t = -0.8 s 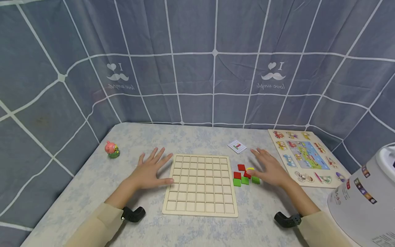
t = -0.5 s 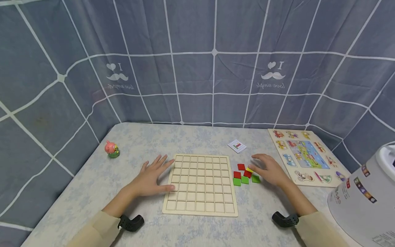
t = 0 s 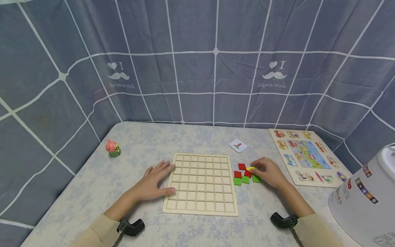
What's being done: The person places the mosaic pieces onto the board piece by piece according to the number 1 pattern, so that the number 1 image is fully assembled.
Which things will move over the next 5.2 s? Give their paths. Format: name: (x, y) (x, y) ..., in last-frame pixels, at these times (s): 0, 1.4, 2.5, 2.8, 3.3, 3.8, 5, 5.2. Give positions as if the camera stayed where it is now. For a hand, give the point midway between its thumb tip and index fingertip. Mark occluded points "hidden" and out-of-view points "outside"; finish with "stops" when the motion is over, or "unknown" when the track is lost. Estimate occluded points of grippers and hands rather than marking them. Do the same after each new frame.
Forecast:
yellow mosaic piece: (251, 169) hidden (257, 167) (253, 167) (243, 164) (231, 163) (202, 161) (198, 161)
right hand: (249, 168) (252, 170) (251, 169) (247, 169) (237, 167) (225, 166) (196, 164) (192, 164)

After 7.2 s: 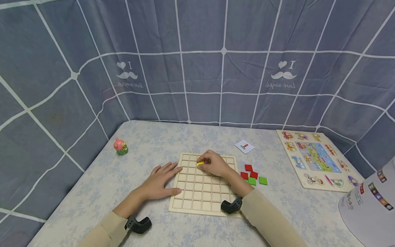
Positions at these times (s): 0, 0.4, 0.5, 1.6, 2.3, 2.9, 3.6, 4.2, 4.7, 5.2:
red square tile: (248, 167) (248, 167) (248, 167) (248, 167) (248, 167) (248, 167) (248, 166) (247, 168) (241, 164) (231, 164)
right hand: (195, 165) (197, 163) (198, 163) (220, 162) (234, 162) (245, 163) (244, 167) (244, 165) (238, 162) (228, 161)

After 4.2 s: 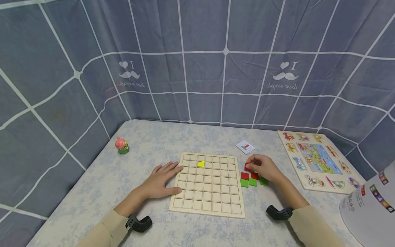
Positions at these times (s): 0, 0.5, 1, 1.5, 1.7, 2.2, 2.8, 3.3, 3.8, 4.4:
red square tile: (248, 168) (242, 165) (232, 164) (221, 166) (216, 166) (210, 164) stops
right hand: (244, 165) (239, 163) (229, 162) (217, 163) (213, 163) (205, 162) (204, 163) (204, 163) (204, 163) (209, 163)

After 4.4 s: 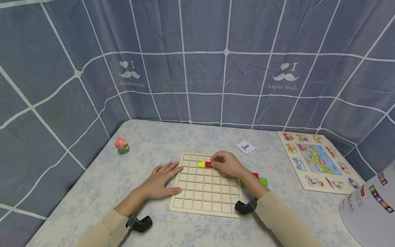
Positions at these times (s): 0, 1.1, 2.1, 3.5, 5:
red square tile: (244, 177) (244, 177) (245, 176) (245, 176) (222, 170)
right hand: (209, 164) (230, 166) (242, 174) (243, 173) (220, 168)

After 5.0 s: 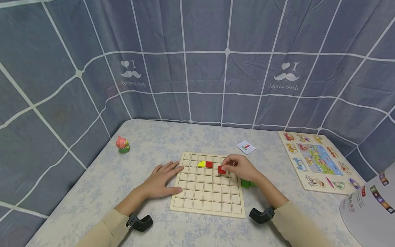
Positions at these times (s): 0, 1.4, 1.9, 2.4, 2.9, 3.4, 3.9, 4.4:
red square tile: (222, 170) (209, 171) stops
right hand: (220, 168) (207, 170) (207, 170) (211, 170) (220, 170) (230, 170) (242, 169) (250, 172)

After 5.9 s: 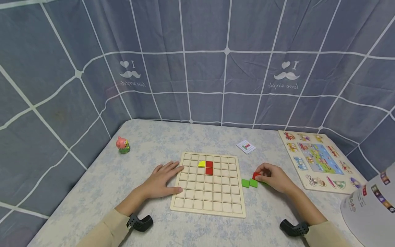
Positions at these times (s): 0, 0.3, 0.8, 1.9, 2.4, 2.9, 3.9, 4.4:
red square tile: (256, 176) (255, 175) (247, 173) (224, 174) (213, 177) (209, 177) stops
right hand: (254, 176) (252, 175) (246, 173) (221, 174) (210, 177) (205, 177) (204, 178) (213, 178)

